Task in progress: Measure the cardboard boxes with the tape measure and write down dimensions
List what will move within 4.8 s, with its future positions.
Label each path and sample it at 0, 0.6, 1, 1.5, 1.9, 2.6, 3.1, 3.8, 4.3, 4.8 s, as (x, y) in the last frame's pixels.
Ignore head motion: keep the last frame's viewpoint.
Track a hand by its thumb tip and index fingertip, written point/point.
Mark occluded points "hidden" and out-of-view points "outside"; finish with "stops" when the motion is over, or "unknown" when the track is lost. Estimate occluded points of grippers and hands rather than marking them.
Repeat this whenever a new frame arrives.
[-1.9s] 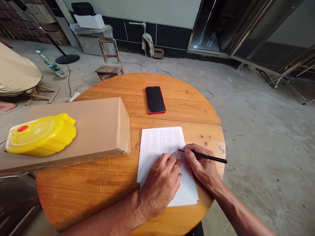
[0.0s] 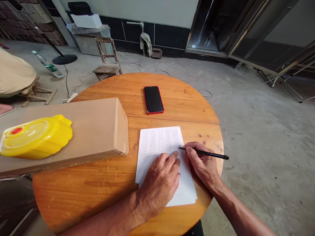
black pen: (204, 153) (204, 154) (204, 154) (208, 149) (207, 149) (205, 147) (206, 175) (190, 189) (196, 180) (198, 175)
left hand: (177, 172)/(181, 161) (177, 171)/(182, 161) (177, 171)/(182, 161) (176, 175)/(181, 166) (143, 197)/(146, 177) (152, 199)/(152, 181) (152, 202)/(155, 184) (152, 202)/(155, 185) (156, 204)/(156, 183) (154, 201)/(155, 181)
right hand: (188, 147)/(184, 150) (189, 147)/(184, 151) (189, 148)/(185, 152) (196, 138)/(192, 134) (195, 139)/(190, 135) (192, 142)/(186, 141) (198, 167)/(190, 155) (185, 178)/(178, 165) (187, 170)/(182, 157) (185, 164)/(182, 154)

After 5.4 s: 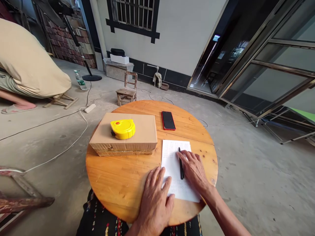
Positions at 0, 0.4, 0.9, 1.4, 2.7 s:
cardboard box: (125, 140) (125, 140) (125, 140) (125, 140) (133, 146)
yellow tape measure: (123, 128) (123, 128) (123, 128) (123, 128) (177, 129)
left hand: (170, 192)/(171, 178) (168, 194)/(171, 179) (170, 189)/(172, 174) (134, 187)/(132, 169) (90, 160)/(92, 144)
right hand: (188, 162)/(178, 154) (198, 180)/(193, 173) (196, 178)/(193, 170) (198, 176)/(195, 168) (177, 132)/(174, 117)

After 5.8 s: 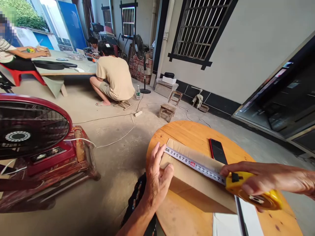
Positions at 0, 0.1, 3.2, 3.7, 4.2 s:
cardboard box: (197, 178) (199, 178) (187, 170) stops
left hand: (168, 163)/(165, 146) (168, 163)/(169, 149) (176, 181)/(173, 160) (176, 181)/(172, 160) (173, 183)/(154, 157)

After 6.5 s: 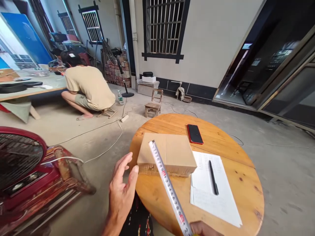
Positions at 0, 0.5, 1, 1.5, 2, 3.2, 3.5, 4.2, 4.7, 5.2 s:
black pen: (213, 177) (213, 177) (215, 175) (216, 173) (218, 172) (218, 154) (218, 155) (219, 155) (221, 154) (237, 153)
cardboard box: (167, 154) (167, 154) (167, 154) (161, 158) (152, 148) stops
yellow tape measure: hidden hidden (170, 166) (161, 141) stops
left hand: (136, 166)/(131, 154) (139, 181)/(140, 175) (142, 183)/(143, 170) (145, 168)/(136, 158) (148, 180)/(141, 165) (197, 206)/(204, 207) (198, 205)/(204, 208) (198, 205)/(203, 209) (200, 202)/(209, 196) (203, 209)/(209, 202)

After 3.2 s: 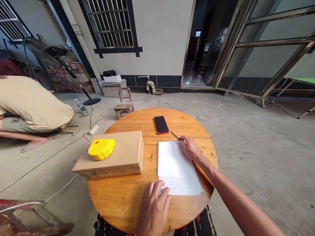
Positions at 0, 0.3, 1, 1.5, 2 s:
black pen: (178, 138) (179, 138) (179, 138) (179, 137) (189, 132)
left hand: (165, 194)/(171, 193) (165, 194)/(170, 194) (165, 194)/(170, 195) (168, 190)/(174, 180) (172, 194)/(176, 184)
right hand: (182, 141)/(179, 142) (183, 142)/(180, 142) (183, 142)/(181, 144) (183, 142)/(182, 144) (191, 137)/(190, 140)

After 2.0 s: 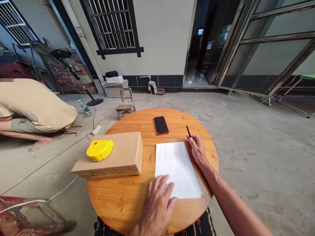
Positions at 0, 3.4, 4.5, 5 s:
black pen: (189, 133) hidden hidden (172, 155)

